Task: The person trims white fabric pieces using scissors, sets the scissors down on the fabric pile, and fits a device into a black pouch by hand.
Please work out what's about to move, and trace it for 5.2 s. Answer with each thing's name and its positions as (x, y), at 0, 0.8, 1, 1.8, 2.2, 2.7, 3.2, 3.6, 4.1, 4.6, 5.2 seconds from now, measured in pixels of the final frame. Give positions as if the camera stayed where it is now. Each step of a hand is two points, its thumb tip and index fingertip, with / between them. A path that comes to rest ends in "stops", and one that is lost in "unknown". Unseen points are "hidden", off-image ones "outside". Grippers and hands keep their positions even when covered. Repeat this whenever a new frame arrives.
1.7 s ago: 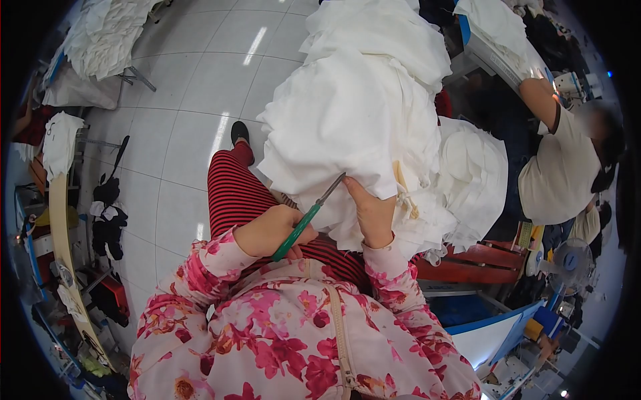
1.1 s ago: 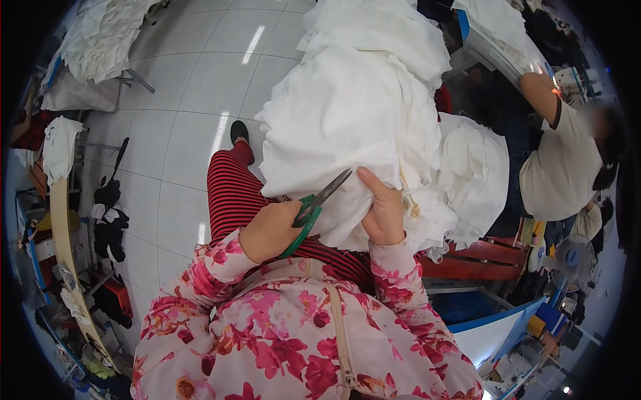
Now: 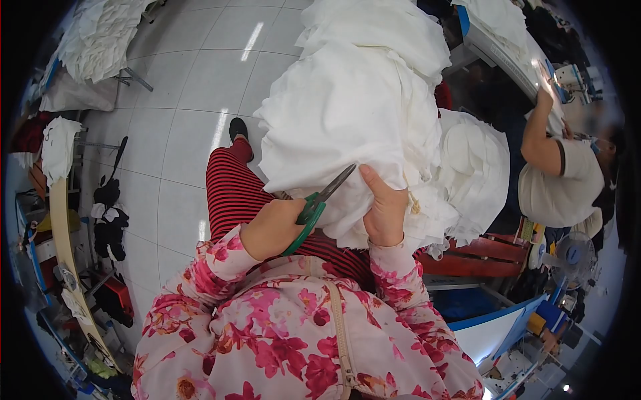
left hand: (308, 223)/(305, 219) (315, 229)/(311, 233) (317, 228)/(312, 234) (311, 216)/(305, 209) (319, 215)/(313, 203) (319, 213)/(311, 198) (319, 215)/(309, 196) (321, 217)/(320, 195) (312, 211)/(310, 199) (305, 212)/(301, 198) (314, 214)/(312, 199)
right hand: (364, 168)/(377, 147) (354, 172)/(363, 155) (355, 172)/(364, 154) (368, 168)/(382, 145) (371, 166)/(383, 145) (373, 167)/(384, 145) (373, 167)/(384, 144) (371, 168)/(381, 145) (362, 175)/(373, 150) (363, 171)/(373, 150) (358, 176)/(367, 152)

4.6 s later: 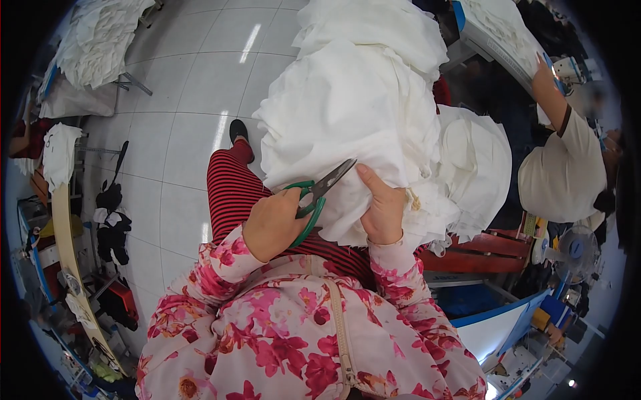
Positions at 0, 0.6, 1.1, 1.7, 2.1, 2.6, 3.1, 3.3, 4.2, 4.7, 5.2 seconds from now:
white fabric piece: (337, 132) (338, 133) (339, 134) (343, 136) stops
left hand: (305, 211)/(300, 197) (313, 213)/(311, 198) (310, 216)/(315, 206) (312, 210)/(309, 199) (308, 211)/(311, 199) (306, 209)/(308, 198) (309, 214)/(318, 200) (313, 217)/(317, 208) (316, 208)/(313, 193) (307, 218)/(313, 203) (310, 227)/(319, 213)
right hand: (360, 168)/(371, 147) (356, 173)/(365, 149) (353, 178)/(361, 152) (379, 164)/(382, 138) unknown

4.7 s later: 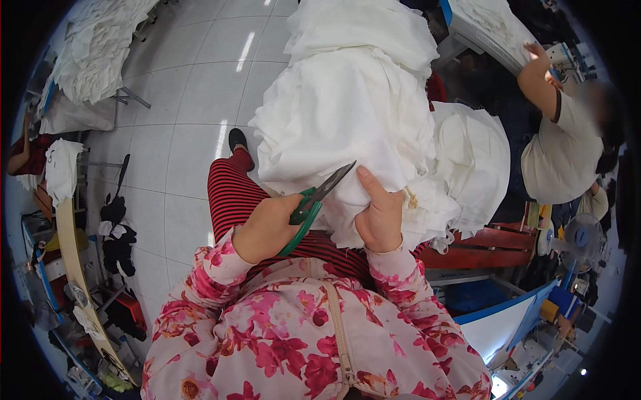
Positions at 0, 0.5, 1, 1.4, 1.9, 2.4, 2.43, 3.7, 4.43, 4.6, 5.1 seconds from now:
white fabric piece: (335, 139) (334, 138) (333, 137) (333, 138) (333, 138) (346, 140) (347, 140) (363, 141) stops
left hand: (302, 223)/(308, 207) (306, 231)/(315, 217) (309, 229)/(317, 217) (312, 231)/(320, 223) (317, 234)/(322, 231) (299, 209)/(299, 196) (298, 208)/(299, 197) (305, 210)/(301, 193) (305, 211)/(303, 200) (295, 212)/(301, 201) (297, 216)/(296, 208)
right hand: (363, 170)/(367, 148) (363, 172)/(366, 150) (362, 173)/(367, 150) (360, 174)/(368, 151) (358, 174)/(368, 151) (376, 168)/(377, 143) (377, 168)/(378, 143) (383, 170)/(386, 140) (382, 173)/(386, 142) stops

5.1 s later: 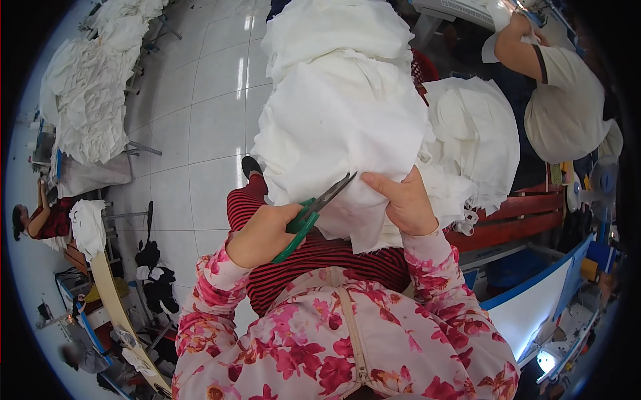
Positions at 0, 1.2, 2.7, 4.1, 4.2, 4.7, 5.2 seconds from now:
green-handled scissors: (312, 209) (217, 118) (284, 121) (336, 186) stops
white fabric piece: (346, 147) (306, 162) (330, 175) (373, 148) stops
left hand: (303, 231)/(302, 224) (276, 142)/(263, 129) (333, 151)/(302, 136) (329, 205)/(327, 190) stops
right hand: (368, 175)/(367, 147) (356, 277)/(326, 259) (371, 181)/(357, 145) (420, 133)/(396, 117) (422, 132)/(398, 116) (419, 134)/(398, 119) (401, 149)/(399, 121)

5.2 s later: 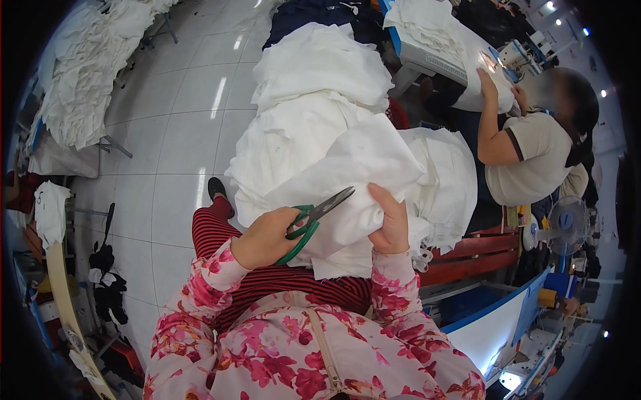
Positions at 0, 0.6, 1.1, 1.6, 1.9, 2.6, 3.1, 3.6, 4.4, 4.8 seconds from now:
left hand: (305, 234)/(302, 222) (307, 233)/(304, 222) (308, 232)/(305, 219) (303, 233)/(303, 214) (304, 230)/(303, 212) (307, 226)/(309, 214) stops
right hand: (372, 188)/(372, 163) (376, 184)/(373, 164) (375, 185)/(373, 164) (380, 180)/(373, 163) (381, 179)/(372, 163) (370, 192)/(368, 166) (366, 196)/(365, 168) (382, 186)/(393, 156) (385, 185)/(384, 159) (384, 188)/(392, 157)

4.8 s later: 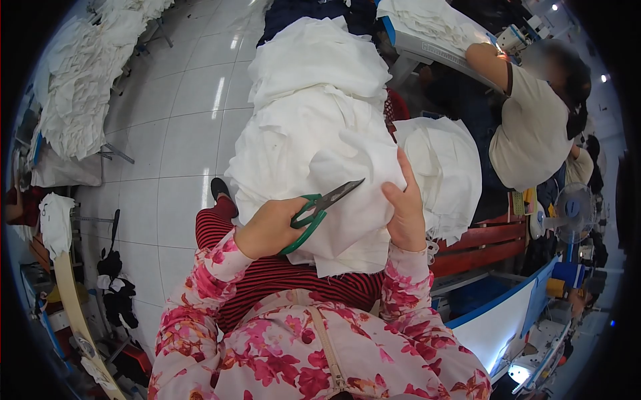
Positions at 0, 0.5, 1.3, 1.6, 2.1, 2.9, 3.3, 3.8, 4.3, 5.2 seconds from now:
right hand: (382, 182)/(390, 150) (391, 170)/(395, 145) (379, 189)/(377, 160) (379, 187)/(378, 159) (379, 183)/(381, 158) (375, 181)/(385, 149) (374, 185)/(379, 151) (380, 180)/(392, 151) stops

